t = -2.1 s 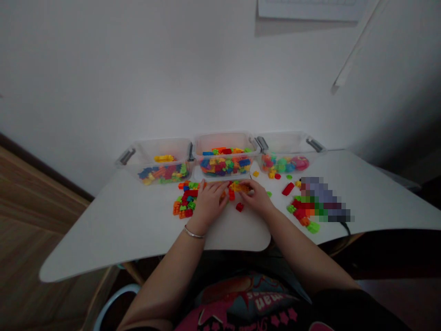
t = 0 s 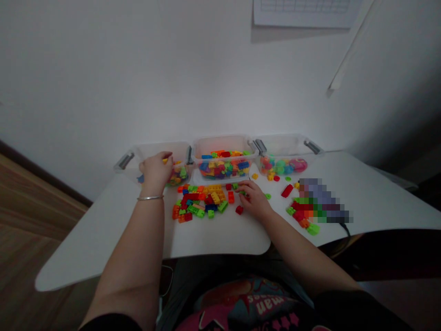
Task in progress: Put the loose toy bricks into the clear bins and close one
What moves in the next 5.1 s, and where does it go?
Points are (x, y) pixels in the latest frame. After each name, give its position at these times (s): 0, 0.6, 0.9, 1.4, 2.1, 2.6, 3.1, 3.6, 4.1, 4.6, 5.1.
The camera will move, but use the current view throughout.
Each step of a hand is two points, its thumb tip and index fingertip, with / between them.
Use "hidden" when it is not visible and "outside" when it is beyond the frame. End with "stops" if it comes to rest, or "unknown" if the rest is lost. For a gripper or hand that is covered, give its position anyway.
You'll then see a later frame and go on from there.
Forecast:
long red brick: (287, 190) (287, 190) (287, 190) (270, 190) (247, 190) (237, 196) stops
left hand: (171, 157)/(171, 155) (226, 194)/(228, 188) (223, 197)/(225, 190) (222, 198)/(224, 192) (222, 198)/(223, 192) (225, 196)/(226, 189) (224, 196)/(226, 191) (224, 197)/(226, 193) (224, 198)/(226, 194) (224, 197)/(226, 193) (229, 202)/(234, 192)
right hand: (241, 195)/(235, 193) (250, 189)/(244, 187) (257, 187)/(255, 183) (258, 187)/(261, 182) (246, 197)/(243, 182) (257, 186)/(256, 178) (253, 182)/(256, 172) (250, 182)/(250, 178) (255, 183)/(252, 184) (232, 180)/(231, 183) (250, 178)/(244, 181)

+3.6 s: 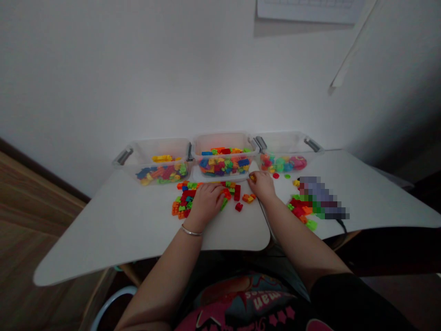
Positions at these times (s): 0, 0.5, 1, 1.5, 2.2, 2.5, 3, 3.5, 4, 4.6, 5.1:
left hand: (224, 194)/(226, 190) (224, 194)/(226, 191) (224, 194)/(225, 190) (228, 199)/(234, 189) (236, 211)/(238, 204) (232, 205)/(229, 206) (240, 204)/(244, 194) (243, 201)/(246, 191) (245, 199)/(250, 195) (239, 192)/(244, 188) (185, 151)/(184, 145)
right hand: (249, 180)/(250, 175) (254, 180)/(252, 181) (232, 177)/(231, 180) (250, 175)/(244, 178) (253, 179)/(244, 180) (250, 180)/(242, 181) (251, 179)/(242, 181) (254, 177)/(245, 179) (257, 177)/(245, 179) (252, 179)/(243, 182) (241, 187)/(237, 189)

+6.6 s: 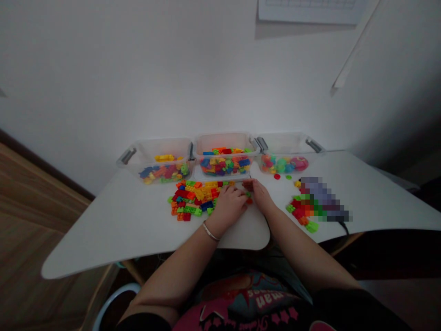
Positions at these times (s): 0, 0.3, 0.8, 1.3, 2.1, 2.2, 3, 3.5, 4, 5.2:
small lime green brick: (249, 195) (249, 195) hidden hidden (160, 147) (162, 146) hidden hidden hidden hidden
left hand: (245, 204)/(246, 201) (240, 196)/(240, 197) (244, 199)/(249, 196) (241, 197)/(245, 195) (163, 151)/(160, 143) (164, 150)/(161, 142) (172, 151)/(168, 143) (248, 198)/(253, 192) (245, 205)/(249, 204) (169, 153)/(160, 148)
right hand: (254, 178)/(243, 183) (254, 178)/(243, 183) (255, 178)/(244, 182) (255, 178)/(243, 183) (251, 179)/(244, 182) (253, 179)/(244, 182) (257, 178)/(244, 182) (259, 178)/(249, 176) (260, 178)/(249, 176) (243, 194)/(239, 192)

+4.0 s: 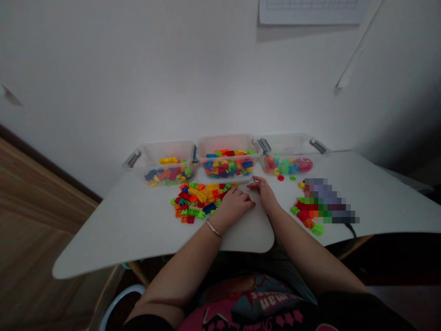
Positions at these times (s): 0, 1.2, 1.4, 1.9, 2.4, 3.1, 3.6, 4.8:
handful of mixed toy bricks: hidden (302, 209) (302, 209) (302, 209) (302, 209) hidden hidden (263, 187)
left hand: (249, 206)/(252, 206) (173, 156)/(165, 151) (177, 153)/(171, 148) (182, 161)/(177, 160) (198, 170)/(193, 159) (216, 192)/(219, 184) (215, 192)/(219, 188) (215, 193)/(219, 192)
right hand: (263, 179)/(253, 178) (246, 196)/(242, 194) (246, 196)/(242, 193) (246, 196)/(243, 193) (247, 195)/(243, 192) (273, 192)/(287, 179) (276, 184)/(284, 176) (258, 188)/(257, 185)

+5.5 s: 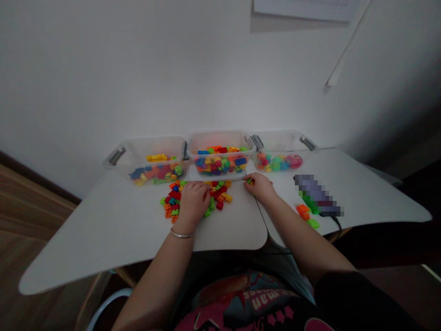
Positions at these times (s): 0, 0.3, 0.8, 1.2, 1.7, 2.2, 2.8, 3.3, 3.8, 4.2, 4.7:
handful of mixed toy bricks: (250, 182) (239, 182) (224, 184) (226, 187) (226, 187) hidden hidden hidden hidden hidden hidden
long dark green brick: (311, 204) (311, 204) (311, 204) (311, 204) (311, 204) (311, 204) (311, 204) (310, 201) (282, 186) (279, 184) (273, 183)
chunky orange brick: (303, 211) (303, 211) (303, 211) (303, 211) (303, 211) (303, 211) (303, 211) (303, 211) (282, 196) stops
large lime green brick: (314, 223) (314, 223) (314, 223) (314, 223) (314, 223) (314, 223) (314, 223) (314, 223) (314, 223) (321, 217) (337, 226)
left hand: (208, 192)/(212, 191) (209, 192)/(212, 191) (209, 191)/(213, 191) (208, 192)/(213, 190) (210, 191)/(214, 189) (241, 219)/(244, 202) (248, 210)/(253, 201) (243, 203)/(249, 194) stops
right hand: (246, 184)/(244, 179) (236, 184)/(233, 181) (220, 183)/(220, 181) (253, 178)/(256, 171) (242, 185)/(242, 178) (239, 182)/(237, 179) (275, 188)/(284, 177) (274, 190)/(285, 180) (279, 194)/(286, 183) stops

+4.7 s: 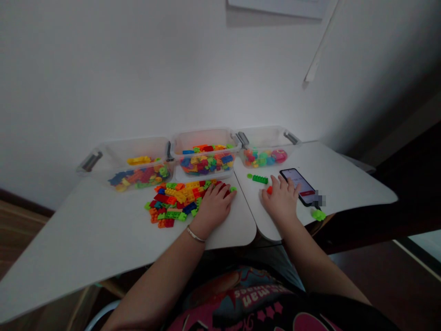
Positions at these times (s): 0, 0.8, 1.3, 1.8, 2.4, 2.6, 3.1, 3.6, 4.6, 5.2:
long dark green brick: (260, 179) (260, 179) (260, 179) (250, 178) (246, 179) (243, 179) (229, 178) (229, 182) stops
chunky orange brick: (269, 190) hidden hidden hidden hidden hidden hidden (229, 191) stops
right hand: (265, 190)/(272, 177) (259, 193)/(267, 180) (259, 195)/(268, 182) (246, 183)/(249, 171) (243, 181)/(242, 176) (240, 181)/(240, 177) (222, 179)/(222, 176) (240, 181)/(235, 178) (239, 187)/(237, 183) (236, 186)/(238, 184)

